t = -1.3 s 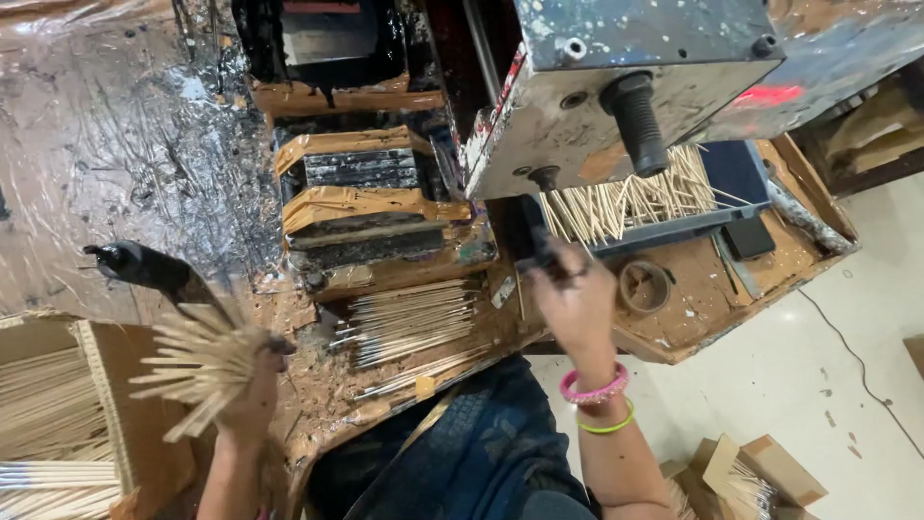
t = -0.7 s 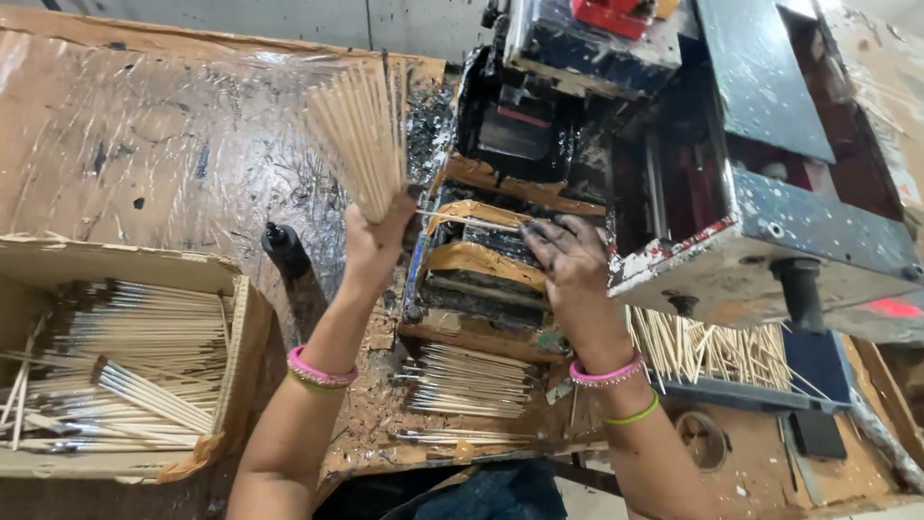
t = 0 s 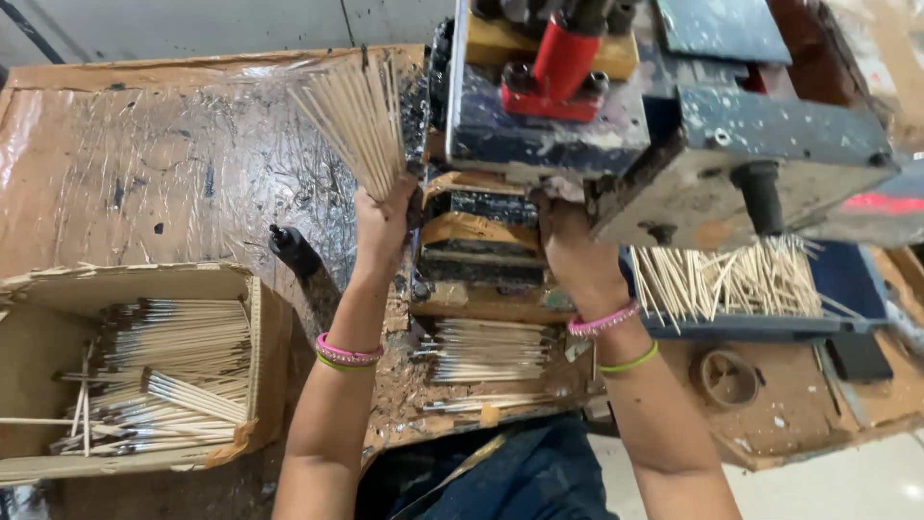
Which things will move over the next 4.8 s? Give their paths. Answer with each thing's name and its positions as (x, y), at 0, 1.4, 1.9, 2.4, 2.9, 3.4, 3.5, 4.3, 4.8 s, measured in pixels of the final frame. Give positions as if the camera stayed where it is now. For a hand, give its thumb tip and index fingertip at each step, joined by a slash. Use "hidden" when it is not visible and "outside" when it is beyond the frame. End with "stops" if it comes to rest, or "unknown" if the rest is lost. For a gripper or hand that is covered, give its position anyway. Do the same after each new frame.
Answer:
bunch of wooden paintbrushes: (361, 133) (362, 111) (342, 157) (465, 306) (350, 111) (374, 107) (371, 109) (461, 271) (362, 106)
wooden paintbrush: hidden (482, 174) (508, 192) hidden hidden hidden hidden hidden hidden
wooden paintbrush: hidden hidden hidden (520, 304) (464, 180) hidden hidden hidden hidden
wooden paintbrush: hidden hidden hidden hidden hidden hidden hidden (508, 287) (474, 170)
left hand: (408, 177)/(412, 185) (412, 159)/(413, 167) (396, 194)/(395, 212) (452, 326)/(455, 328) (392, 163)/(396, 177) (416, 155)/(415, 161) (413, 159)/(412, 167) (449, 306)/(456, 290) (407, 155)/(410, 171)
right hand: (545, 196)/(543, 194) (562, 221)/(538, 180) (569, 227)/(582, 225) (600, 317)/(592, 299) (545, 212)/(517, 184) (551, 225)/(543, 205) (556, 218)/(552, 209) (563, 289)/(560, 271) (569, 207)/(529, 175)

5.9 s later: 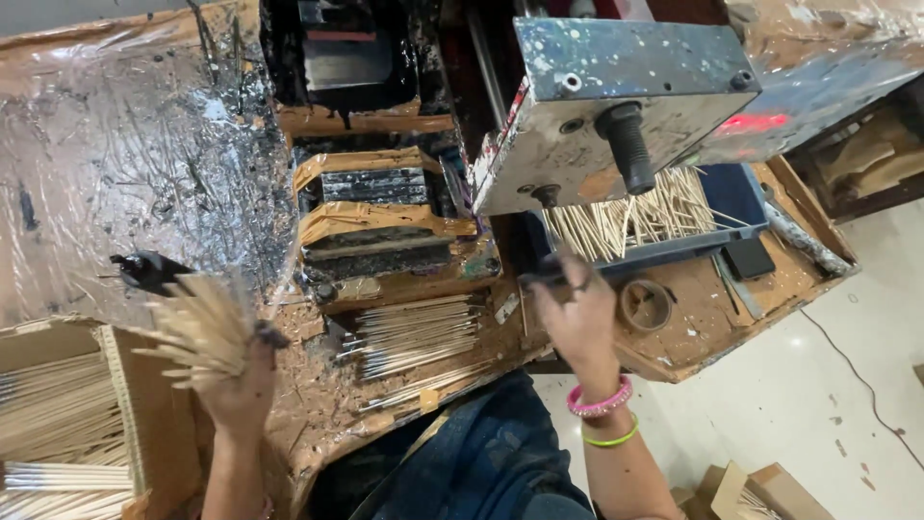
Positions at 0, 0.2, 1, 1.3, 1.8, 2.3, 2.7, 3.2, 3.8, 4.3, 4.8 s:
bunch of wooden paintbrushes: (202, 329) (376, 343) (184, 107) (153, 122) (282, 282) (156, 107) (175, 98) (153, 155) (379, 289) (177, 102) (185, 106)
wooden paintbrush: hidden (419, 303) (322, 171) (340, 152) hidden hidden hidden hidden hidden hidden hidden
wooden paintbrush: hidden hidden hidden hidden (380, 254) (330, 173) (341, 156) (330, 156) hidden hidden hidden
wooden paintbrush: hidden hidden hidden hidden hidden hidden hidden hidden (437, 281) (336, 154) hidden
left hand: (261, 336)/(259, 323) (354, 345)/(349, 323) (262, 157)/(265, 148) (246, 164)/(257, 170) (326, 308)/(333, 307) (238, 169)/(253, 177) (261, 146)/(265, 136) (237, 185)/(245, 186) (367, 313)/(374, 300) (257, 159)/(263, 167) (267, 156)/(264, 165)
right hand: (540, 284)/(550, 252) (462, 298)/(453, 277) (436, 200)/(424, 174) (419, 174)/(429, 160) (561, 264)/(561, 257) (430, 192)/(398, 169) (439, 196)/(407, 150) (429, 169)/(428, 149) (476, 284)/(472, 266) (426, 177)/(384, 147) (435, 181)/(434, 163)

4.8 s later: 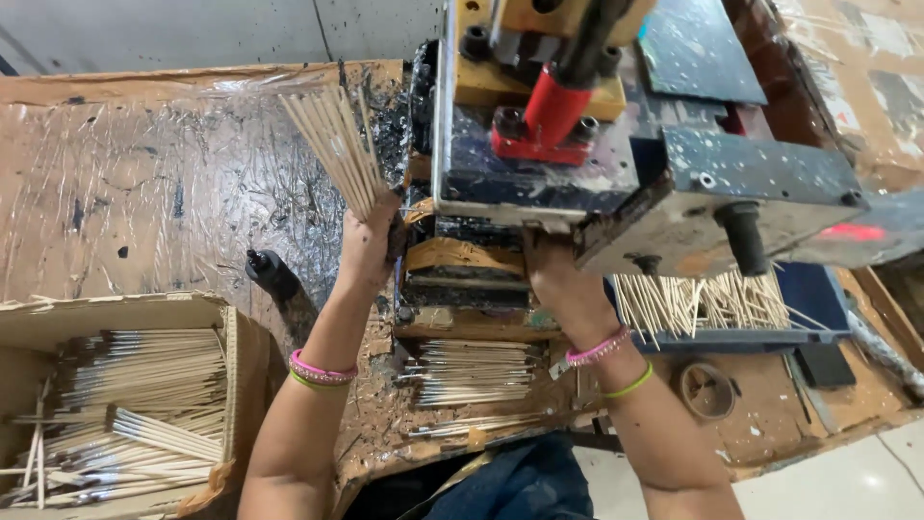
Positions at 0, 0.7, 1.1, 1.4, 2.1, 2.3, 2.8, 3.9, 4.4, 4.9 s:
bunch of wooden paintbrushes: (344, 152) (465, 339) (310, 164) (343, 141) (308, 285) (271, 327) (352, 217) (318, 235) (464, 347) (337, 129)
wooden paintbrush: hidden (522, 326) (447, 226) (464, 199) (579, 264) hidden hidden hidden hidden hidden
wooden paintbrush: hidden hidden hidden hidden hidden (333, 282) (460, 269) (506, 233) hidden hidden
wooden paintbrush: hidden hidden hidden hidden hidden hidden hidden hidden (520, 326) (452, 192)
left hand: (393, 198)/(389, 205) (456, 349)/(452, 350) (366, 214)/(361, 230) (399, 193)/(386, 199) (337, 307)/(342, 321) (329, 322)/(336, 330) (378, 262)/(376, 275) (354, 251)/(373, 265) (460, 348)/(459, 340) (389, 184)/(390, 194)
right hand: (529, 241)/(530, 224) (578, 332)/(575, 318) (517, 248)/(499, 228) (529, 245)/(517, 211) (595, 293)/(600, 274) (642, 335)/(656, 324) (527, 287)/(525, 271) (566, 275)/(569, 259) (552, 332)/(548, 322) (532, 229)/(515, 211)

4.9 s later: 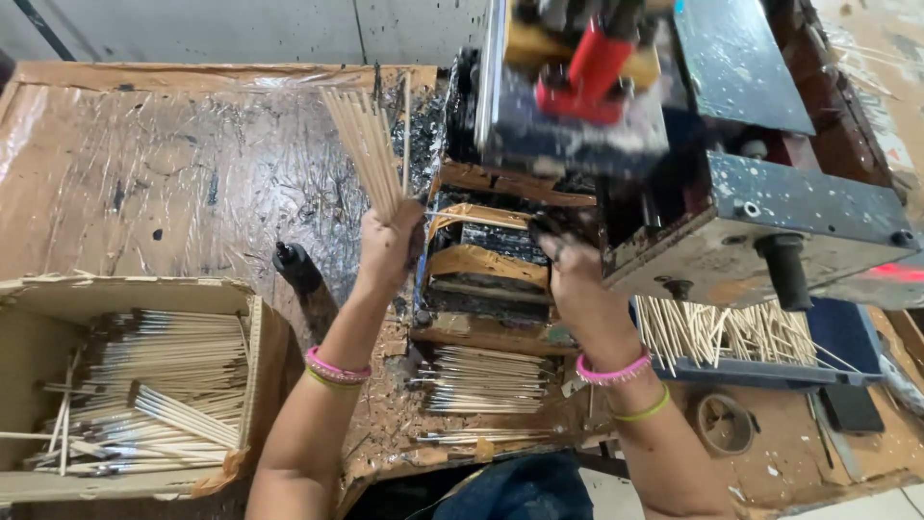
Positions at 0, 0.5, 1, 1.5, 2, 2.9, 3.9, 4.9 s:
bunch of wooden paintbrushes: (371, 152) (370, 164) (309, 290) (407, 242) (384, 149) (354, 353) (373, 158) (444, 336)
wooden paintbrush: hidden (402, 146) (385, 267) (494, 291) (499, 214) hidden hidden hidden
wooden paintbrush: hidden hidden hidden hidden hidden (412, 315) (444, 212) hidden
wooden paintbrush: hidden hidden hidden hidden hidden hidden (431, 132) (525, 331)
left hand: (417, 207)/(417, 218) (416, 209)/(416, 225) (372, 298)/(376, 310) (416, 280)/(410, 297) (429, 202)/(419, 216) (390, 339)/(390, 356) (413, 200)/(408, 223) (432, 347)/(438, 357)
right hand: (558, 261)/(542, 241) (558, 249)/(568, 251) (693, 361)/(704, 349) (568, 313)/(561, 296) (563, 261)/(550, 229) (615, 356)/(623, 332) (549, 262)/(550, 246) (586, 330)/(579, 316)

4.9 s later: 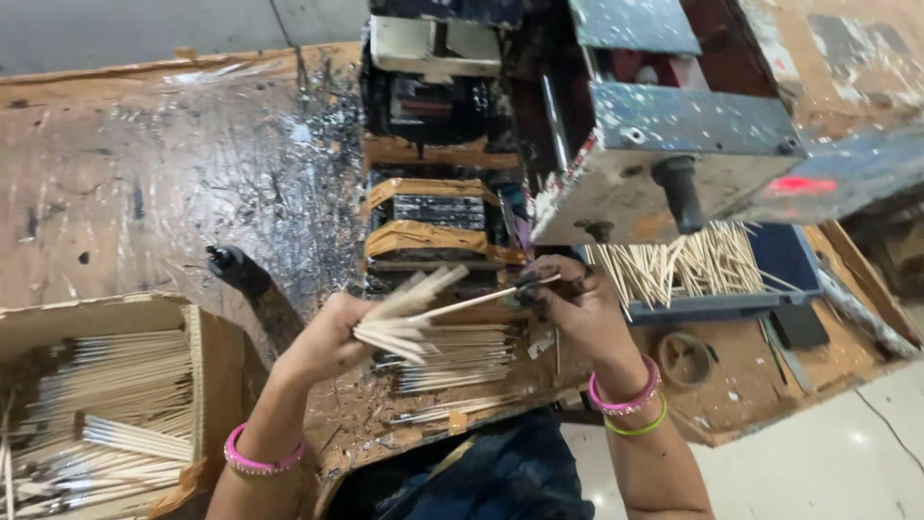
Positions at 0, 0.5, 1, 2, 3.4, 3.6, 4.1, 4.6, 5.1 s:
bunch of wooden paintbrushes: (397, 318) (306, 112) (309, 149) (300, 216) (422, 327) (430, 334) (272, 108) (287, 124) (266, 285)
wooden paintbrush: (476, 300) (424, 180) (427, 183) hidden hidden hidden hidden hidden hidden
wooden paintbrush: hidden hidden hidden hidden (452, 282) (470, 303) (398, 173) (422, 168) hidden
left hand: (386, 330)/(393, 340) (355, 174)/(352, 190) (350, 192)/(356, 222) (326, 257)/(332, 281) (384, 332)/(387, 310) (394, 350)/(406, 332) (328, 160)/(328, 184) (333, 171)/(337, 197) (307, 306)/(317, 304)
right hand: (535, 291)/(528, 278) (504, 220)/(478, 185) (514, 196)/(507, 172) (475, 266)/(459, 254) (554, 288)/(552, 276) (529, 283)/(524, 280) (476, 201)/(453, 176) (506, 196)/(489, 163) (638, 289)/(652, 273)

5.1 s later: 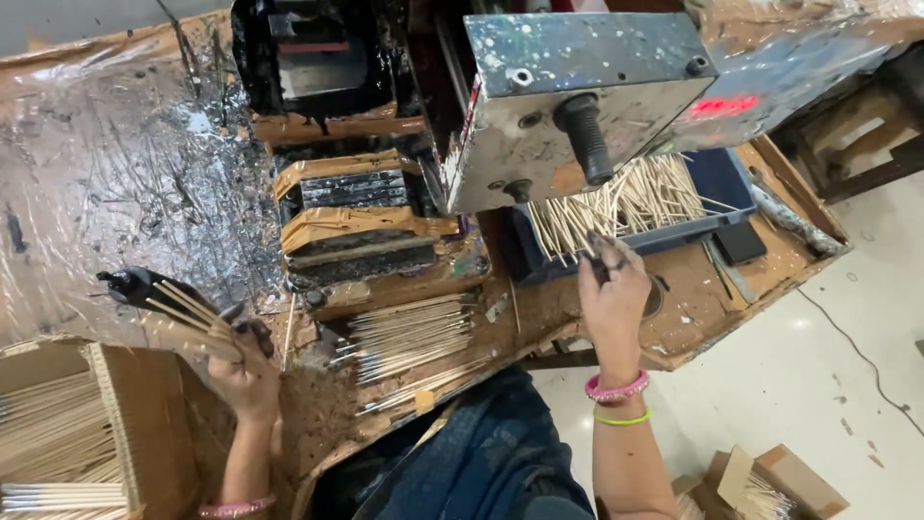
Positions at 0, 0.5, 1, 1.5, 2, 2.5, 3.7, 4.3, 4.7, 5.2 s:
bunch of wooden paintbrushes: (188, 321) (299, 309) (156, 111) (157, 183) (397, 334) (129, 122) (295, 362) (151, 109) (175, 105) (187, 291)
wooden paintbrush: hidden (383, 289) (323, 160) (332, 179) hidden hidden hidden hidden hidden hidden
wooden paintbrush: hidden hidden hidden hidden (425, 301) (302, 167) hidden hidden hidden hidden
wooden paintbrush: hidden hidden hidden hidden hidden hidden (343, 288) (311, 156) (401, 179) (506, 207)
left hand: (241, 333)/(253, 328) (305, 335)/(313, 339) (245, 164)/(242, 190) (218, 217)/(253, 227) (363, 330)/(376, 319) (225, 172)/(228, 196) (300, 322)/(305, 320) (233, 161)/(234, 191) (251, 156)/(248, 185) (226, 281)/(218, 257)
right hand: (586, 258)/(598, 239) (446, 264)/(439, 258) (426, 189)/(396, 161) (438, 187)/(420, 162) (479, 295)/(476, 270) (407, 183)/(360, 159) (503, 280)/(500, 248) (431, 178)/(372, 146) (421, 182)/(418, 164) (521, 224)/(531, 208)

